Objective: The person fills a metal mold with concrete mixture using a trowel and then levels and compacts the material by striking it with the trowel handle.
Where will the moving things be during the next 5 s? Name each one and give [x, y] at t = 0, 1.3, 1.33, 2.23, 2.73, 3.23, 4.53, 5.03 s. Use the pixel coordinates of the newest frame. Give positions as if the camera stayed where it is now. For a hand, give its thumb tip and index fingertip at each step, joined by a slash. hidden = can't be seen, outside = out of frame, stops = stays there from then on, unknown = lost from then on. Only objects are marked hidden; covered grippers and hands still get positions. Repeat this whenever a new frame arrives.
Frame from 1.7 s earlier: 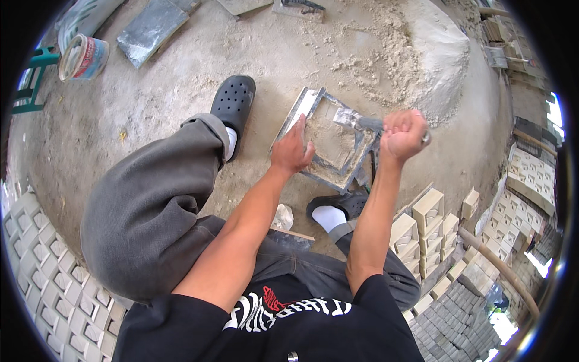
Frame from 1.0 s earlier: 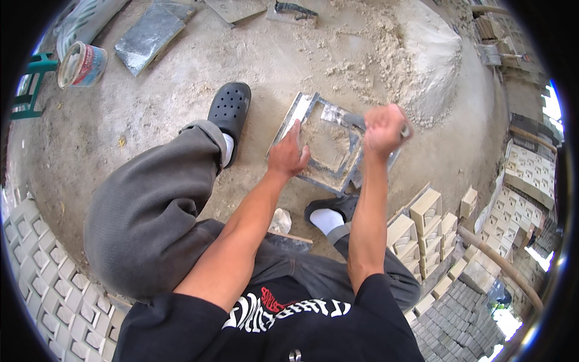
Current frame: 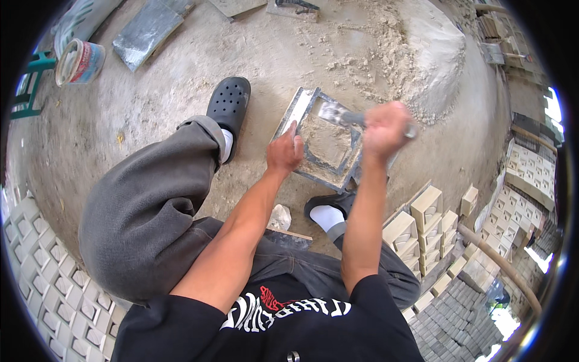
metal tamper with pipe handle: [358, 119] [348, 130] [347, 124] [376, 173] [372, 146] [379, 150] [369, 158] [377, 158]
left hand: [297, 138]/[294, 121] [295, 137]/[292, 117] [295, 135]/[291, 115] [317, 146]/[314, 112] [307, 169]/[297, 119] [287, 175]/[292, 115] [284, 168]/[289, 111] [288, 171]/[291, 112]
right hand: [397, 105]/[381, 121] [381, 111]/[371, 129] [381, 106]/[372, 125] [416, 169]/[401, 184] [397, 129]/[385, 146] [401, 123]/[392, 146] [392, 134]/[383, 155] [404, 132]/[390, 152]

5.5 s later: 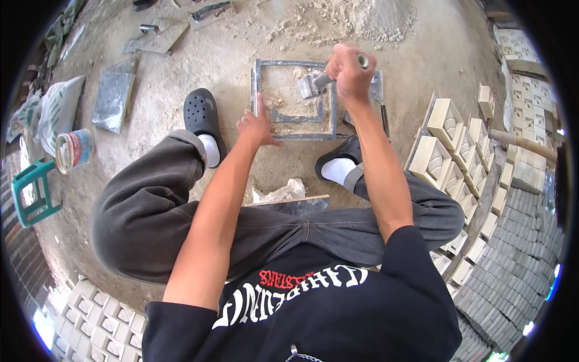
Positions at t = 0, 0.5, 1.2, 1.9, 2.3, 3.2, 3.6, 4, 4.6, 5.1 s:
metal tamper with pipe handle: [327, 78] [333, 85] [332, 96] [326, 97] [323, 102] [313, 98] [308, 98] [301, 95] [309, 91] [299, 89]
right hand: [336, 44]/[339, 69] [353, 53]/[345, 75] [356, 63]/[347, 86] [340, 66]/[338, 87] [338, 74]/[334, 95] [336, 64]/[332, 87] [330, 63]/[327, 86] [321, 63]/[318, 85] [336, 54]/[331, 81] [318, 59]/[319, 84]

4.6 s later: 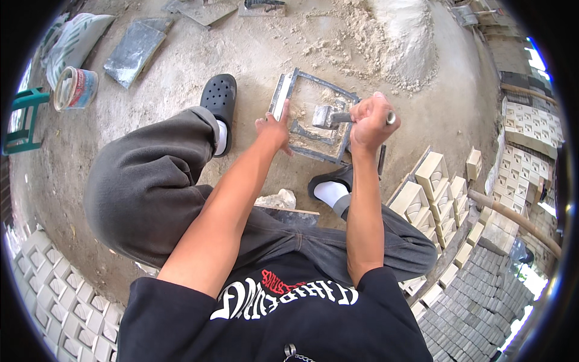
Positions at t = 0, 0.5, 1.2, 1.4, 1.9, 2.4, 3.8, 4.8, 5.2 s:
metal tamper with pipe handle: [346, 118] [337, 112] [328, 107] [325, 107] [319, 98] [315, 93] [313, 96] [337, 100] [317, 94]
left hand: [291, 156]/[285, 100] [290, 156]/[285, 101] [291, 157]/[283, 101] [291, 157]/[285, 101] [291, 157]/[286, 103] [293, 155]/[276, 108] [303, 155]/[278, 107] [309, 148]/[289, 99] [302, 155]/[278, 105]
right hand: [380, 95]/[368, 116] [363, 93]/[356, 114] [350, 84]/[347, 104] [341, 90]/[339, 110] [334, 75]/[333, 93] [337, 67]/[330, 85] [345, 68]/[335, 89] [371, 72]/[358, 92] [335, 67]/[326, 86]

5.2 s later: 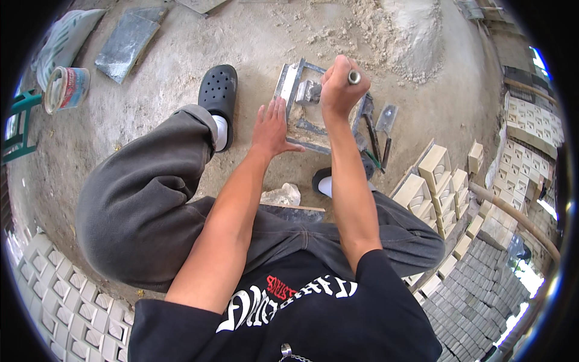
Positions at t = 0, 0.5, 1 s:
metal tamper with pipe handle: [324, 88] [322, 87] [334, 81]
right hand: [344, 58]/[334, 79] [345, 58]/[336, 78] [360, 45]/[352, 67]

